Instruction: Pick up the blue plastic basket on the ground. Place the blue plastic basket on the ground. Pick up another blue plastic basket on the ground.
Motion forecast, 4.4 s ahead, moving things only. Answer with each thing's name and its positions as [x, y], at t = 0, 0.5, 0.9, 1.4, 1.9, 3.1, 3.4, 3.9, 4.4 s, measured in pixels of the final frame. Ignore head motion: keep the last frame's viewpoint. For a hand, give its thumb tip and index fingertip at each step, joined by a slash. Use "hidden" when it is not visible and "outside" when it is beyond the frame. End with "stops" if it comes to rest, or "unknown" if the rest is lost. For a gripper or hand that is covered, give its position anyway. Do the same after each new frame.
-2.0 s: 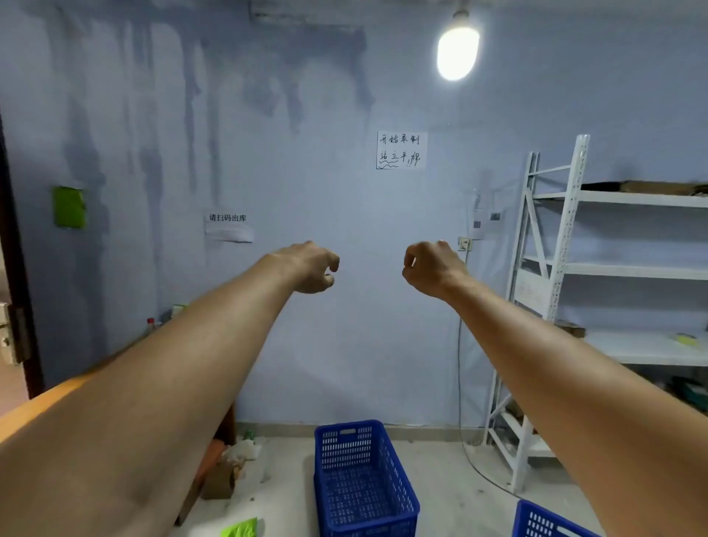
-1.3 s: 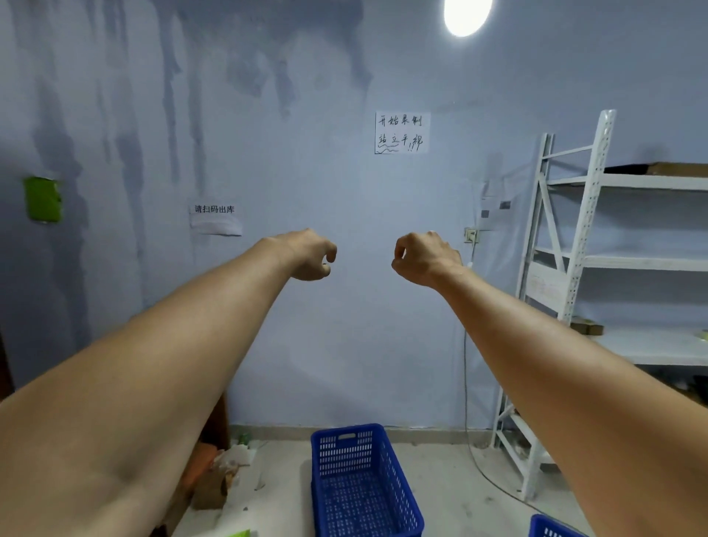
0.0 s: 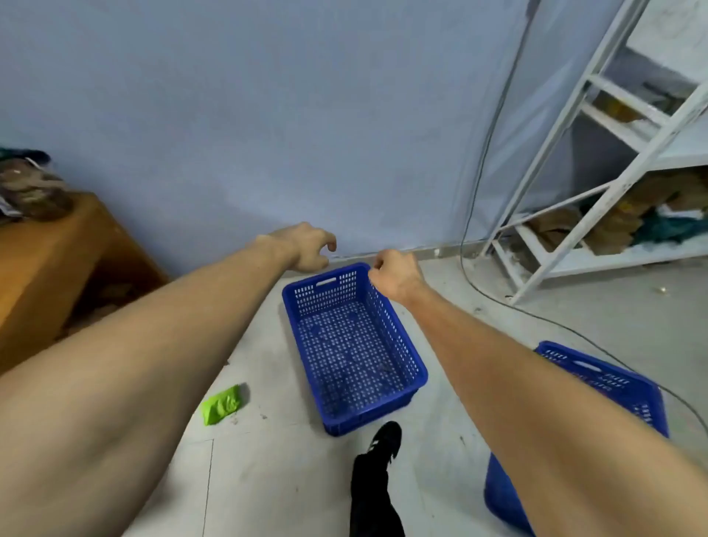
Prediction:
blue plastic basket: [353, 349] [353, 349] [353, 349] [355, 335] [333, 307] [311, 317] stops
left hand: [326, 262]/[332, 251] [348, 298]/[349, 295] [333, 295]/[334, 286] [315, 274]/[311, 278] [264, 279]/[260, 284] [352, 206]/[353, 212] [414, 228]/[415, 234] [542, 331]/[540, 334] [624, 387]/[617, 388]
right hand: [381, 274]/[376, 283] [412, 348]/[408, 353] [377, 387]/[388, 401] [398, 355]/[406, 365] [378, 266]/[390, 265] [381, 228]/[386, 224] [443, 253]/[452, 251] [575, 377]/[586, 380] [661, 502]/[674, 515]

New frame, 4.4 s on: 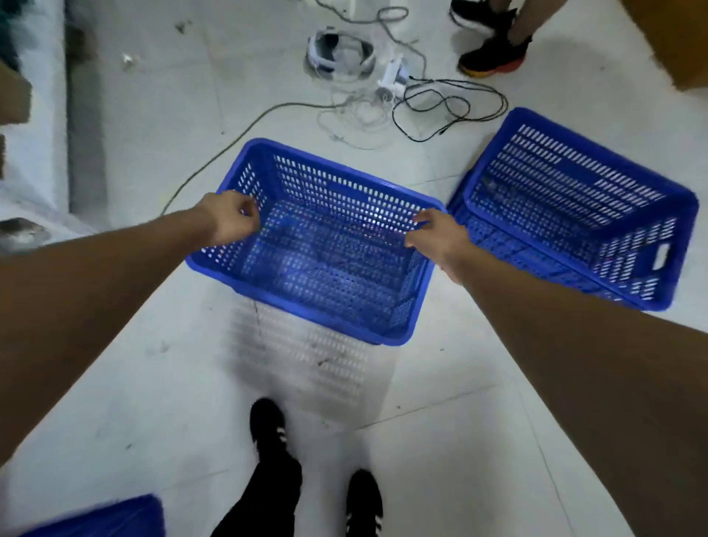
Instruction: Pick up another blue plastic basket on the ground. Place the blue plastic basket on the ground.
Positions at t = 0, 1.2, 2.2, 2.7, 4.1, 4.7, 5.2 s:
blue plastic basket: [321, 246] [319, 247] [204, 249] outside outside outside outside
left hand: [254, 221]/[256, 226] [224, 198]/[213, 184] outside outside outside outside unknown
right hand: [406, 239]/[412, 222] [427, 254]/[435, 248] [328, 127]/[334, 120] outside outside outside unknown

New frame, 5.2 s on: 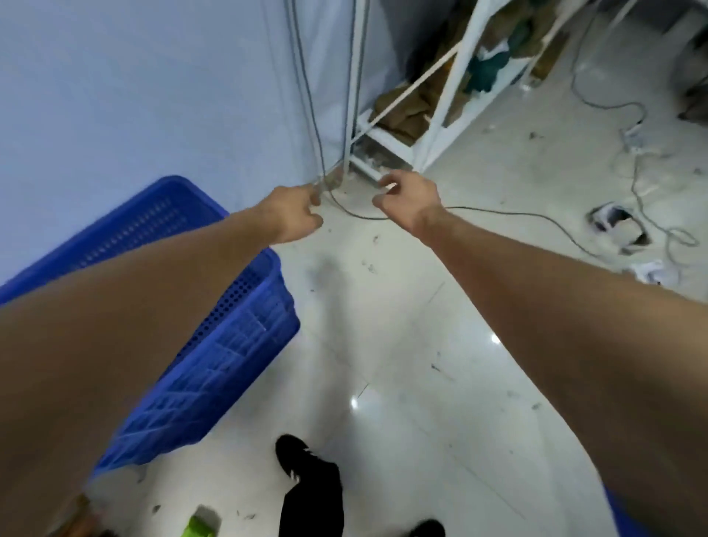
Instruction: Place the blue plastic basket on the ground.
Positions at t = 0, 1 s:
left hand: [316, 221]/[318, 208] outside
right hand: [374, 199]/[375, 188] outside

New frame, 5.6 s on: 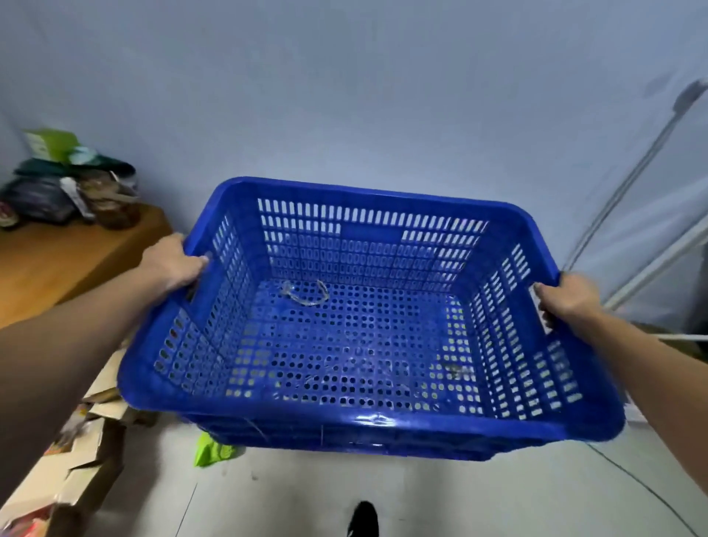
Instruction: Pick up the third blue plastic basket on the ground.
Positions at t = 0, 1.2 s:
blue plastic basket: [365, 327] [358, 234]
left hand: [212, 257]/[198, 256] [267, 197]/[260, 198]
right hand: [535, 289]/[547, 303] [467, 221]/[479, 228]

